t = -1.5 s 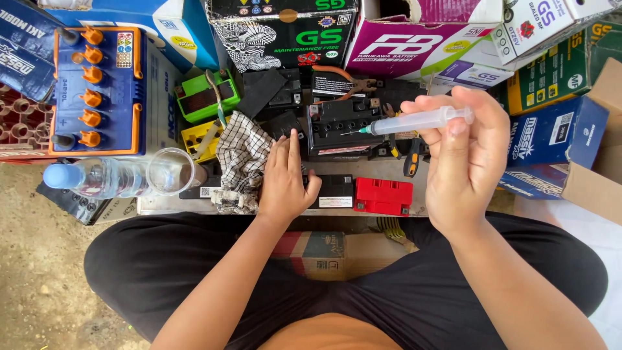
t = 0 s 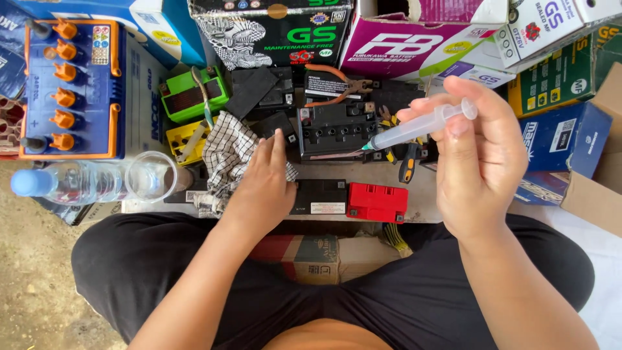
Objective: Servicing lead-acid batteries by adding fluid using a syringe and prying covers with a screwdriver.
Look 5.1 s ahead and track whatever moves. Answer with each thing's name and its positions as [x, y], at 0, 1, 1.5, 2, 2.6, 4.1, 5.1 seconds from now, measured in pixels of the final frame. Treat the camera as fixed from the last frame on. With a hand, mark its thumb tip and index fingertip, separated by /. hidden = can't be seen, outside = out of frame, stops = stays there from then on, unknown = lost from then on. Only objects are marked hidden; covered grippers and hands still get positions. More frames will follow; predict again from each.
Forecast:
clear plastic syringe with needle: [420, 126] [375, 116] [354, 133] [371, 119] [371, 110] [355, 108] [353, 105]
left hand: [287, 185]/[277, 134] [343, 143]/[353, 113] [328, 149]/[338, 120] [335, 140]/[349, 116] [338, 131]/[350, 109] stops
right hand: [453, 119]/[452, 83] [397, 113]/[400, 81] [369, 141]/[370, 111] [394, 117]/[388, 95] [389, 106]/[382, 85] [357, 107]/[353, 89] [359, 100]/[356, 83]

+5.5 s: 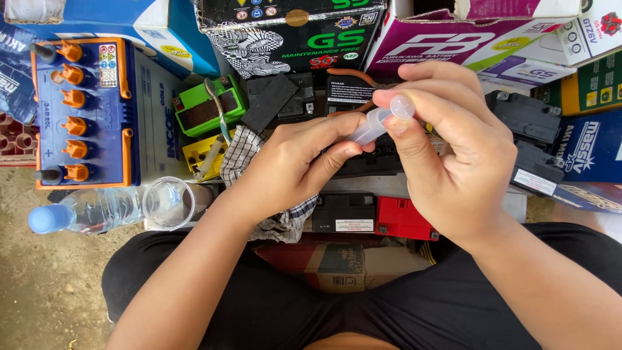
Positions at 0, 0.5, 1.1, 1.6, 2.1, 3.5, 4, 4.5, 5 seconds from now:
right hand: [383, 115]/[384, 96] [384, 115]/[385, 97] [386, 111]/[386, 94] [390, 113]/[387, 95] [390, 112]/[391, 93] [391, 118]/[392, 97] [393, 111]/[403, 92] [400, 112]/[403, 95] [393, 109]/[397, 83]

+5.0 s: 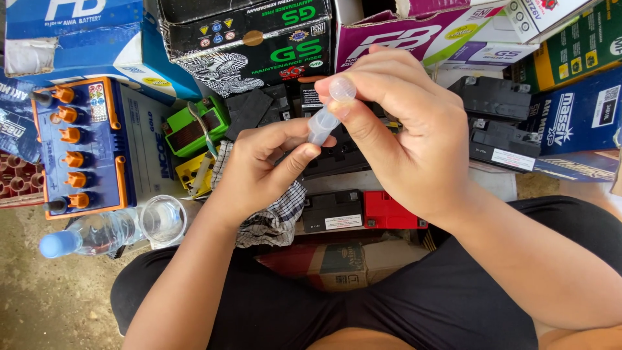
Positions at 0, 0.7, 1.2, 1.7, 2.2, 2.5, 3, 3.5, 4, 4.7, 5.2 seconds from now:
right hand: [330, 109]/[329, 86] [325, 125]/[323, 106] [330, 115]/[329, 101] [332, 113]/[335, 97] [334, 109]/[334, 95] [334, 108]/[335, 91] [338, 106]/[339, 88] [342, 104]/[338, 88] [342, 103]/[341, 89] [344, 102]/[344, 86] [349, 95]/[348, 73]

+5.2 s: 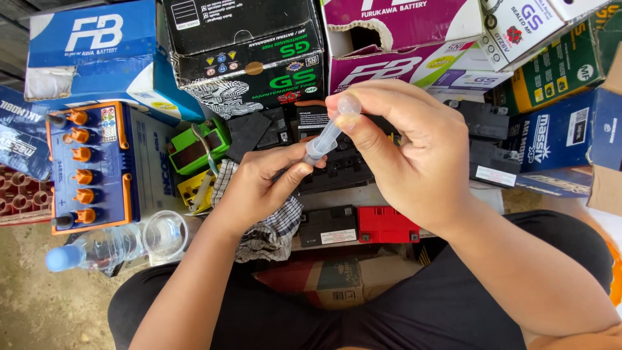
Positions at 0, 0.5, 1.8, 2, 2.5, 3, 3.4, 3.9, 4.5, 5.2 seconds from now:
clear plastic syringe with needle: [326, 137] [327, 137] [329, 135] [329, 135] [330, 135] [330, 135] [330, 135] [330, 135] [331, 138] [402, 235]
left hand: [308, 170]/[319, 151] [309, 169]/[320, 153] [309, 171]/[319, 153] [308, 170]/[318, 155] [309, 171]/[320, 152] [309, 170]/[318, 152] [309, 170]/[319, 150] [309, 171]/[318, 156] [311, 171]/[319, 152] [336, 202]/[350, 179]
right hand: [340, 118]/[339, 100] [345, 113]/[343, 97] [350, 110]/[346, 91] [349, 109]/[345, 89] [351, 109]/[346, 91] [352, 108]/[349, 88] [354, 109]/[350, 89] [355, 110]/[351, 89] [354, 116]/[352, 92] [366, 233]/[354, 190]

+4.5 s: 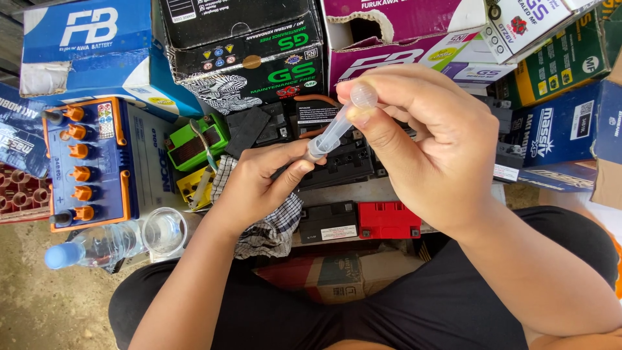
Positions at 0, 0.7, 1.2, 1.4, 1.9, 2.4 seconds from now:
clear plastic syringe with needle: [331, 133] [404, 233] [461, 305] [489, 322] [557, 296] [530, 283]
left hand: [311, 167]/[319, 148] [336, 199]/[351, 176] [444, 282]/[465, 271] [470, 288]/[504, 289] [539, 285]/[592, 292] [533, 266]/[573, 279]
right hand: [355, 111]/[353, 86] [367, 231]/[355, 187] outside/[451, 299] outside/[475, 307] [490, 328]/[527, 288] [485, 278]/[511, 264]

